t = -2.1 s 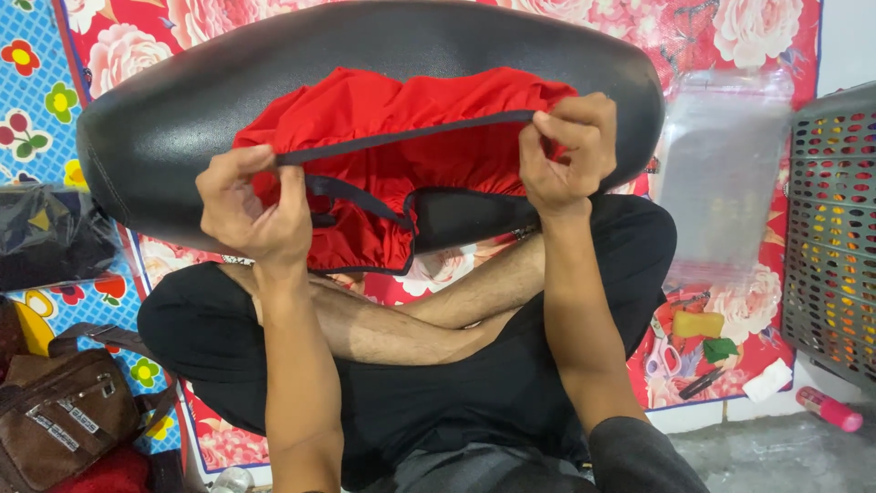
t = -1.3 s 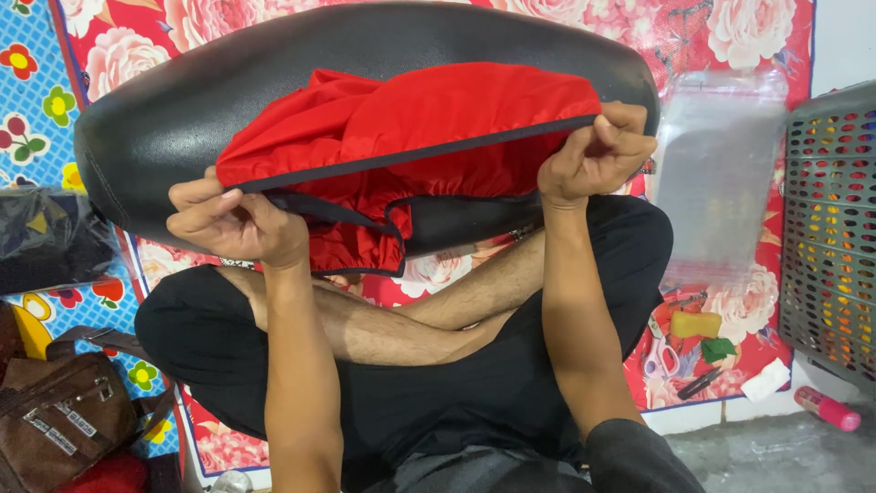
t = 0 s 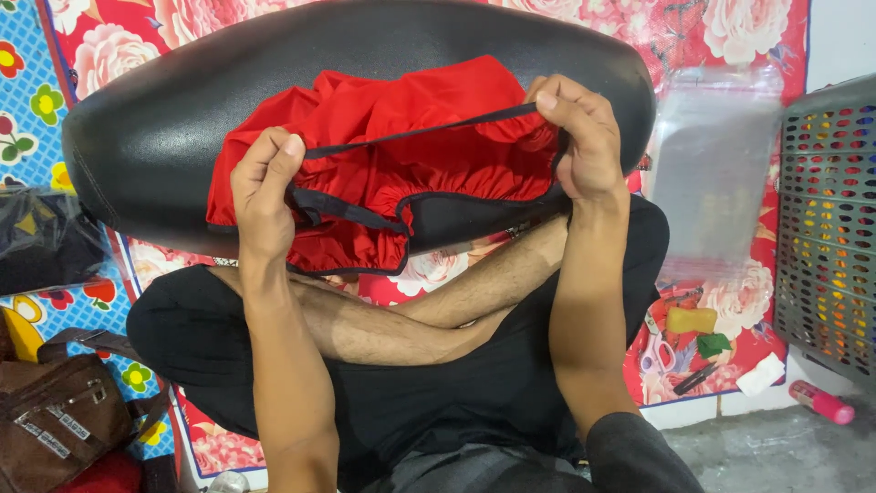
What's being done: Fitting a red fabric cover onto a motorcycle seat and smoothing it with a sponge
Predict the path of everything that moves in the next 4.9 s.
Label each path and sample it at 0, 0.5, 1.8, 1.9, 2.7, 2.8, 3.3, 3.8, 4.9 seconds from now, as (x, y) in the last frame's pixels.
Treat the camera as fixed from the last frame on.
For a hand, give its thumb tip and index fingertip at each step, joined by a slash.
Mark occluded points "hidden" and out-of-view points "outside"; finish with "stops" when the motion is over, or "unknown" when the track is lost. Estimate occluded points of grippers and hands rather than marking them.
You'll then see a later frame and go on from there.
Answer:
red fabric seat cover: (383, 157) (377, 160) (383, 161) (383, 162) (380, 159) (385, 157) (386, 142) (384, 148) (365, 156)
left hand: (293, 146)/(300, 167) (284, 144)/(293, 161) (275, 132)/(285, 157) (274, 132)/(282, 160) (338, 183)/(325, 168) (325, 186)/(314, 160) (410, 201)/(369, 157) (282, 167)/(274, 179) (344, 174)/(340, 154)
right hand: (546, 102)/(541, 123) (550, 102)/(541, 119) (566, 85)/(548, 94) (566, 86)/(551, 90) (533, 139)/(536, 129) (521, 155)/(525, 137) (465, 163)/(463, 166) (474, 136)/(477, 154) (472, 153)/(473, 135)

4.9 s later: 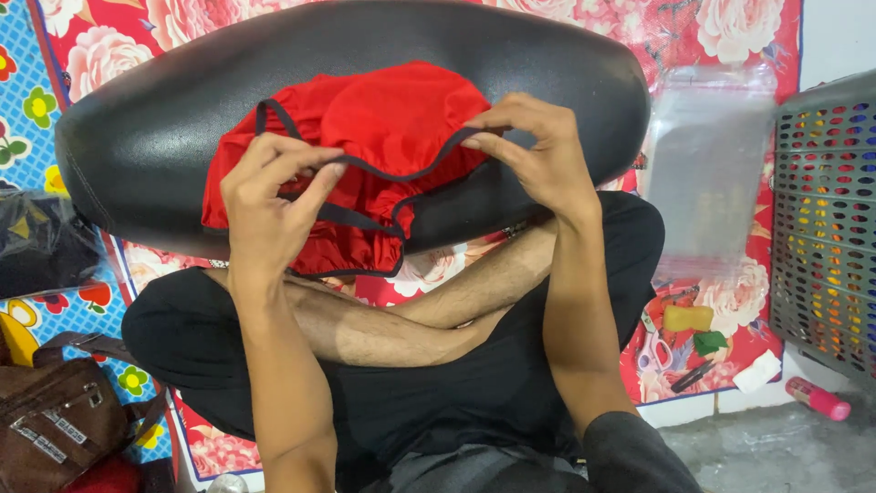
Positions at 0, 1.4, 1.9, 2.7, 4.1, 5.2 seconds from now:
red fabric seat cover: (359, 151) (363, 157) (353, 135) (379, 139) (410, 149) (412, 150)
left hand: (338, 169)/(333, 149) (340, 179)/(332, 160) (428, 203)/(383, 161) (259, 189)/(261, 203) (345, 185)/(336, 164) (331, 172)/(337, 149)
right hand: (469, 147)/(469, 129) (492, 145)/(488, 126) (455, 164)/(453, 161) (494, 140)/(494, 155) (491, 145)/(488, 139) (495, 143)/(489, 131)

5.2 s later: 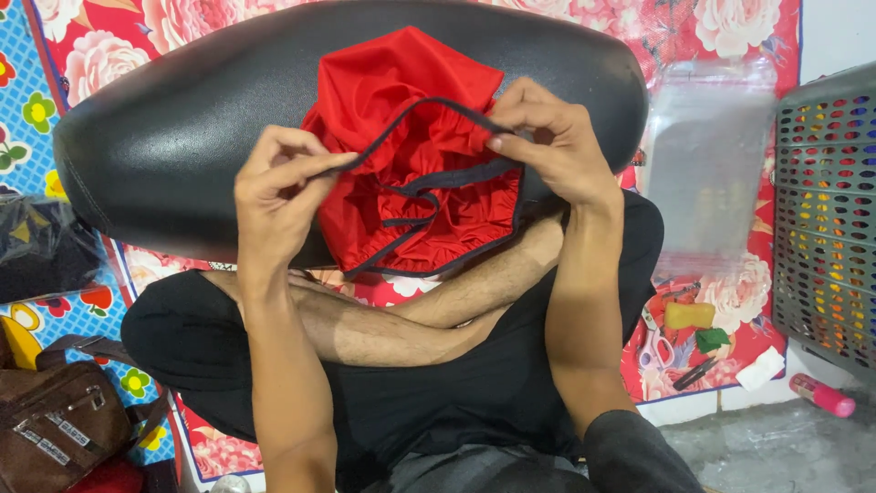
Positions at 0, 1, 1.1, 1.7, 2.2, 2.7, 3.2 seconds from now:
red fabric seat cover: (413, 151) (316, 158) (326, 152) (327, 181) (313, 152) (357, 146) (353, 149)
left hand: (334, 173)/(340, 150) (0, 240)/(7, 231) (9, 264)/(18, 260) outside outside (119, 200)/(148, 200) (98, 154)/(120, 168)
right hand: (497, 143)/(490, 130) (620, 103)/(605, 85) (632, 100)/(651, 75) (695, 153)/(674, 135) (658, 75)/(659, 63) (615, 121)/(593, 119) (557, 157)/(554, 145)

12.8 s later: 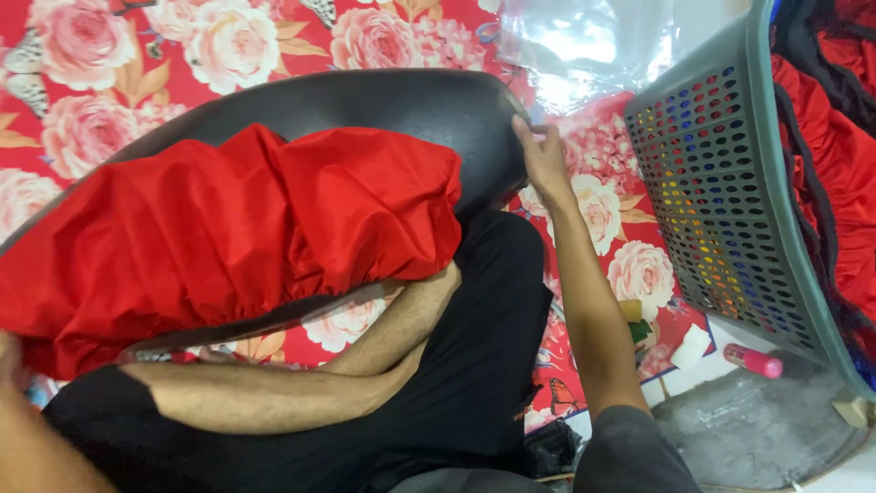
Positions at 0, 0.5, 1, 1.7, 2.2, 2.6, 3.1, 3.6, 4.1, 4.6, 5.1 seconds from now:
red fabric seat cover: hidden (270, 228) (299, 224) (290, 224) (273, 216) (252, 282) (291, 263) (321, 231) (316, 224) (314, 232) (321, 217)
black motorcycle seat: (274, 199) (297, 210) (312, 208) (346, 215) stops
right hand: (514, 120)/(532, 129) (511, 137)/(538, 135) (513, 154)/(535, 136) (540, 189)/(551, 188) (559, 196)/(558, 197) (464, 234)/(517, 224) (630, 163)/(611, 148) (542, 174)/(530, 174) (540, 155)/(526, 127) (528, 148)/(529, 135) (527, 146)/(526, 139)

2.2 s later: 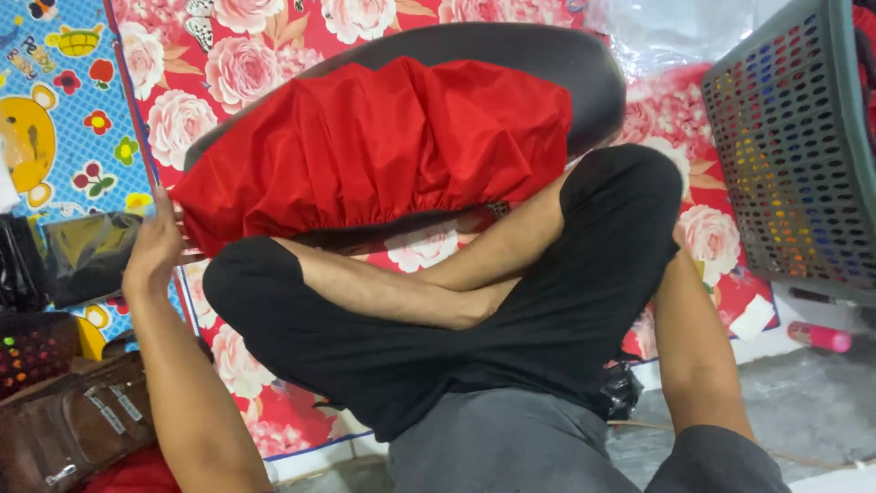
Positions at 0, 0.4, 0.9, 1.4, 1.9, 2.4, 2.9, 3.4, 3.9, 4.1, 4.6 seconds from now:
red fabric seat cover: (376, 151) (374, 182) (420, 157) (422, 163) (426, 148) (410, 169) (414, 160) (411, 157) (408, 157) (409, 157) (416, 156)
left hand: (153, 186)/(189, 216) (147, 224)/(160, 219) (154, 225)/(150, 216) (250, 273)/(261, 272) (189, 233)/(202, 233) (210, 207)/(211, 202) (225, 199)/(222, 196) (228, 233)/(226, 222) (236, 267)/(245, 266) (252, 289)/(253, 273) (266, 283)/(259, 274)
right hand: (637, 164)/(633, 170) (551, 177)/(599, 177) (736, 96)/(716, 85) (630, 132)/(618, 130) (632, 111)/(622, 84) (616, 112)/(618, 100) (615, 109)/(615, 103) (614, 106)/(616, 99) (610, 115)/(611, 107) stops

